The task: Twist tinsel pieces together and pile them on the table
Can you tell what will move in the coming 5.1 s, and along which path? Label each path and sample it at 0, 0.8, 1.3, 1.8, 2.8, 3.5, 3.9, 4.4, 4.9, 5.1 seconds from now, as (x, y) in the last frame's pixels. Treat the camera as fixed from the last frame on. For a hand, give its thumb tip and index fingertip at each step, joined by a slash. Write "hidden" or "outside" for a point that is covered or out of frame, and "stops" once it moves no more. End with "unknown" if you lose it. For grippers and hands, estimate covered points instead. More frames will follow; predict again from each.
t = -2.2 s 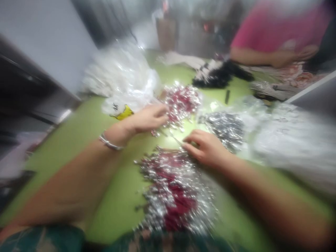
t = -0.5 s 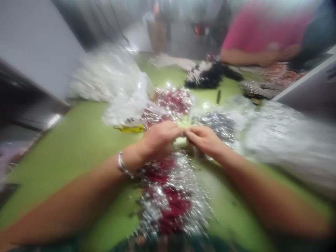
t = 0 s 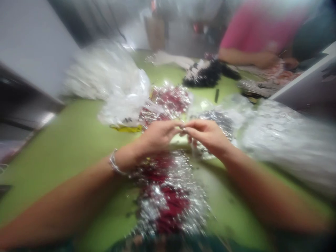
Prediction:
red and silver tinsel piece: (181, 129) (178, 143) (177, 132) (180, 140) hidden hidden hidden hidden hidden hidden
left hand: (180, 130)/(184, 129) (177, 144)/(172, 150) (179, 132)/(176, 139) (173, 142)/(170, 146) unknown
right hand: (186, 127)/(183, 128) (195, 127)/(194, 130) (185, 131)/(181, 133) (181, 141)/(183, 147) (196, 132)/(199, 132) (190, 128)/(189, 130) (187, 129)/(186, 132) (183, 135)/(188, 142) (195, 123)/(194, 129) (198, 126)/(197, 128)

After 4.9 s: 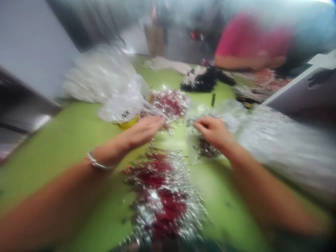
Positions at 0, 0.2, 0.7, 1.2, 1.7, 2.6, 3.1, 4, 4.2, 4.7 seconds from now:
red and silver tinsel piece: hidden (167, 128) (175, 136) (177, 137) (179, 145) (174, 142) (170, 156) hidden hidden hidden
left hand: (166, 122)/(168, 131) (168, 127)/(167, 134) (176, 135)/(176, 139) (177, 137)/(172, 144) (170, 144)/(167, 149) (165, 137)/(168, 138) (157, 133)/(155, 136) (170, 133)/(169, 135) (170, 133)/(168, 137) (169, 125)/(168, 129)
right hand: (192, 127)/(192, 132) (195, 129)/(195, 131) (188, 133)/(188, 134) (180, 137)/(183, 142) (180, 146)/(187, 153) (177, 143)/(180, 149) (174, 161)/(174, 160) (193, 129)/(193, 130) (189, 131)/(189, 133) (185, 135)/(185, 137)

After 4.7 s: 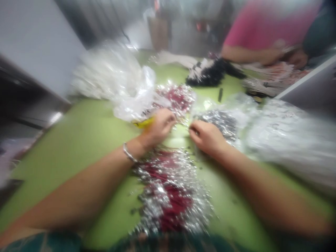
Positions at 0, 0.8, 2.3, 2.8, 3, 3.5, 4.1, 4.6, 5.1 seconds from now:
red and silver tinsel piece: (175, 120) (183, 130) hidden hidden hidden hidden hidden hidden hidden
red and silver tinsel piece: hidden hidden (168, 115) (184, 126) (183, 127) (184, 134) hidden hidden hidden
red and silver tinsel piece: hidden hidden hidden hidden hidden hidden hidden (173, 119) (165, 114)
left hand: (174, 120)/(174, 125) (183, 130)/(183, 136) (169, 114)/(170, 116) (185, 128)/(186, 128) (184, 128)/(185, 128) (181, 137)/(184, 136) (175, 130)/(172, 129) (173, 120)/(172, 124) (170, 110)/(170, 117)
right hand: (191, 131)/(190, 133) (190, 130)/(186, 132) (201, 133)/(203, 136) (193, 128)/(190, 131) (192, 128)/(189, 130) (189, 135)/(190, 140) (197, 130)/(196, 135) (198, 132)/(199, 134) (201, 130)/(202, 133)

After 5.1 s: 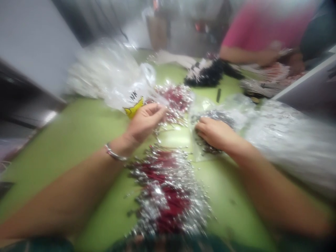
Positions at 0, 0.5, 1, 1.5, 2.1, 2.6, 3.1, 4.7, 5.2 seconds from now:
red and silver tinsel piece: (163, 114) (180, 127) (182, 135) (180, 144) hidden hidden hidden hidden hidden
red and silver tinsel piece: hidden hidden hidden hidden (179, 131) (182, 130) (182, 139) (173, 154) hidden
left hand: (168, 110)/(168, 118) (181, 128)/(180, 134) (178, 135)/(176, 140) (171, 113)/(175, 122) (181, 131)/(181, 137) (183, 132)/(176, 141) (178, 141)/(173, 147) (109, 63)/(112, 59) (127, 104)/(126, 99)
right hand: (200, 131)/(200, 133) (197, 126)/(196, 127) (187, 136)/(189, 140) (188, 137)/(188, 142) (193, 128)/(193, 131) (187, 131)/(186, 134) (184, 140)/(189, 146) (176, 163)/(178, 165) (184, 141)/(187, 147)

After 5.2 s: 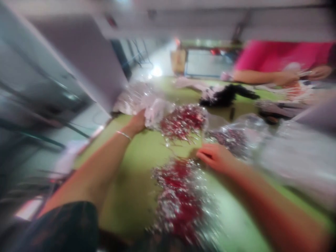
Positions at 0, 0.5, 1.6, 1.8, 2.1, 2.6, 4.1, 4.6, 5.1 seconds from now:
white plastic bag with yellow smiley: (155, 112) (158, 106) (153, 110) stops
red and silver tinsel piece: hidden hidden hidden hidden hidden (178, 143) (194, 146) (195, 146) (197, 145)
left hand: (152, 119)/(151, 115) (157, 113)/(157, 108) (166, 121)/(171, 120) (162, 124)/(165, 125) (170, 132)/(169, 133) (173, 141)/(172, 140) (192, 146)/(192, 151) (192, 151)/(189, 153) (191, 148)/(197, 146)
right hand: (198, 154)/(200, 160) (203, 148)/(204, 154) (212, 142)/(212, 143) (210, 143)/(212, 145) (210, 145)/(210, 147) (209, 142)/(207, 142) (198, 147)/(194, 149) (198, 146)/(199, 154) (199, 148)/(200, 153)

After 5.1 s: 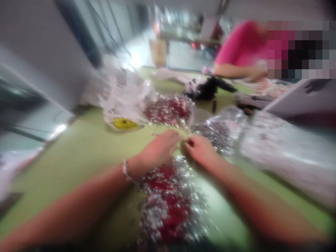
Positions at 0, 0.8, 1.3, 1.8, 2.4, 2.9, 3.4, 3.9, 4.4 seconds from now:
red and silver tinsel piece: hidden (170, 137) (170, 139) (179, 142) (177, 156) hidden hidden hidden hidden
red and silver tinsel piece: hidden hidden hidden hidden (169, 134) (171, 140) (171, 139) (174, 139) (176, 139)
left hand: (177, 145)/(183, 142) (168, 132)/(170, 135) (172, 136)/(172, 140) (178, 143)/(175, 149) (171, 138)/(172, 138) (172, 139)/(168, 142) (167, 129)/(168, 131) (174, 136)/(173, 140) (175, 140)/(174, 143)
right hand: (185, 144)/(186, 149) (200, 136)/(200, 139) (197, 136)/(197, 138) (184, 144)/(183, 147) (180, 151)/(183, 159) (198, 137)/(198, 139) (200, 134)/(196, 134) (198, 135)/(195, 136) (199, 141)/(198, 143)

